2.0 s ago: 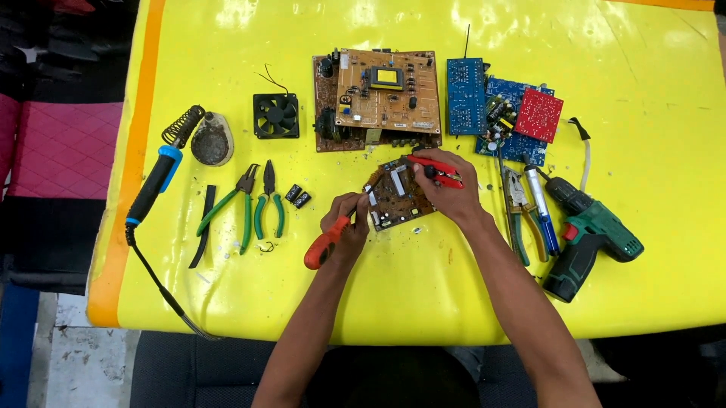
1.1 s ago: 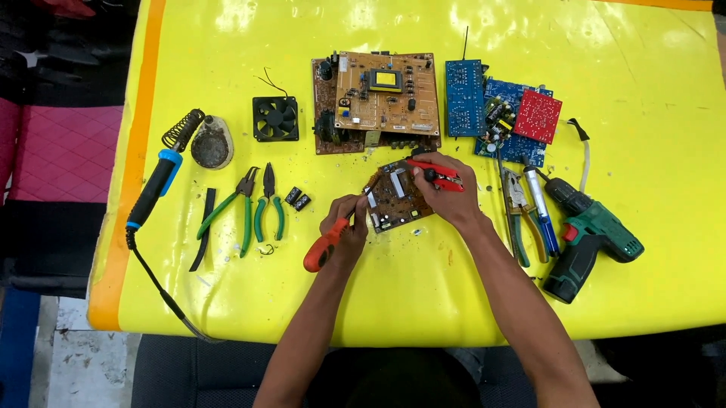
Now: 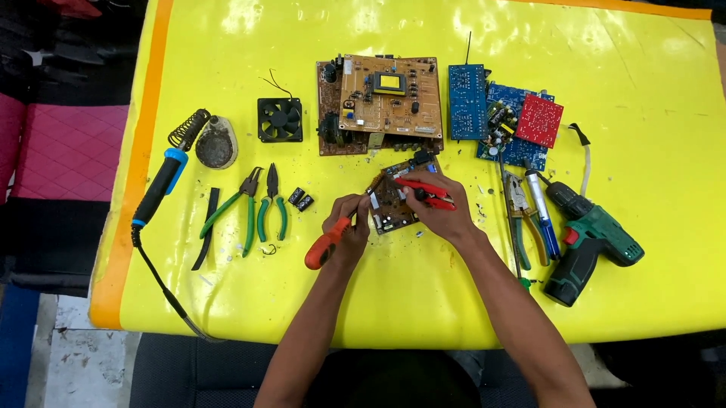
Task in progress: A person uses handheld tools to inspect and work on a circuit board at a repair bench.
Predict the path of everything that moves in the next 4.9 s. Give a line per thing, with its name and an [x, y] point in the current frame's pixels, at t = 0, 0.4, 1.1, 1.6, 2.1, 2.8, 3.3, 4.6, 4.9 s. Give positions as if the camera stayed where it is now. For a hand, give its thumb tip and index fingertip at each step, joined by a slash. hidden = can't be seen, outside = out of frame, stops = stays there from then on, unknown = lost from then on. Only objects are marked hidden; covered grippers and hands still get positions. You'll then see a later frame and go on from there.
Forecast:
red utility knife: [424, 192] [426, 203] [422, 217] [419, 229] [418, 226] [422, 213] [422, 215] [462, 218] [466, 208]
right hand: [407, 188]/[402, 176] [408, 199]/[403, 188] [404, 210]/[400, 197] [404, 216]/[402, 204] [404, 212]/[404, 198] [405, 200]/[405, 186] [403, 205]/[404, 190] [446, 205]/[450, 193] [447, 195]/[450, 183]

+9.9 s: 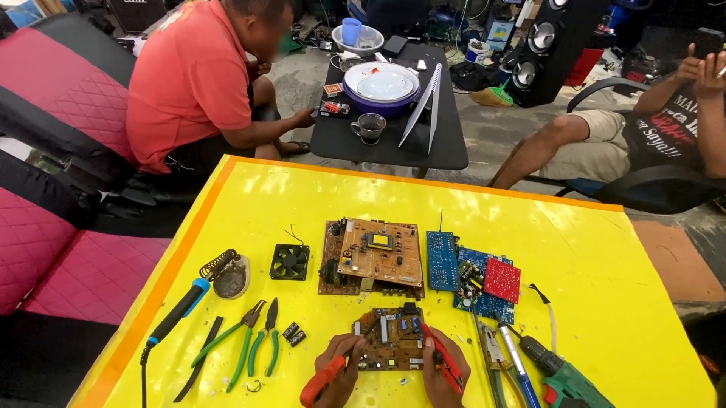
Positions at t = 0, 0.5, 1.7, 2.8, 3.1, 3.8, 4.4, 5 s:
red utility knife: [444, 359] [444, 358] [444, 356] [422, 363] [434, 363] [441, 357] [438, 355] [435, 352]
right hand: [428, 343]/[432, 330] [429, 344]/[430, 334] [426, 341]/[424, 330] [408, 349]/[408, 338] [421, 348]/[419, 339] [426, 341]/[428, 331] [422, 340]/[422, 331] [422, 338]/[422, 329]

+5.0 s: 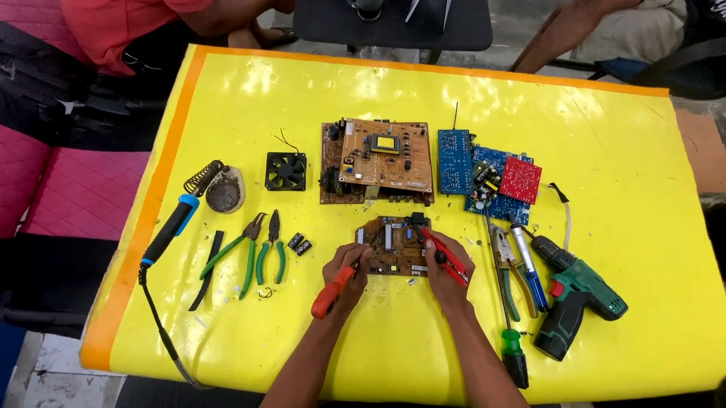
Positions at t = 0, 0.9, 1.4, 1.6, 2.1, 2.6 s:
red utility knife: [444, 256] [449, 250] [445, 250] [442, 251] [448, 255] [478, 260]
right hand: [430, 243]/[431, 235] [432, 238]/[432, 226] [427, 238]/[428, 228] [427, 239]/[428, 230] [430, 243]/[430, 234] [464, 243]/[466, 234]

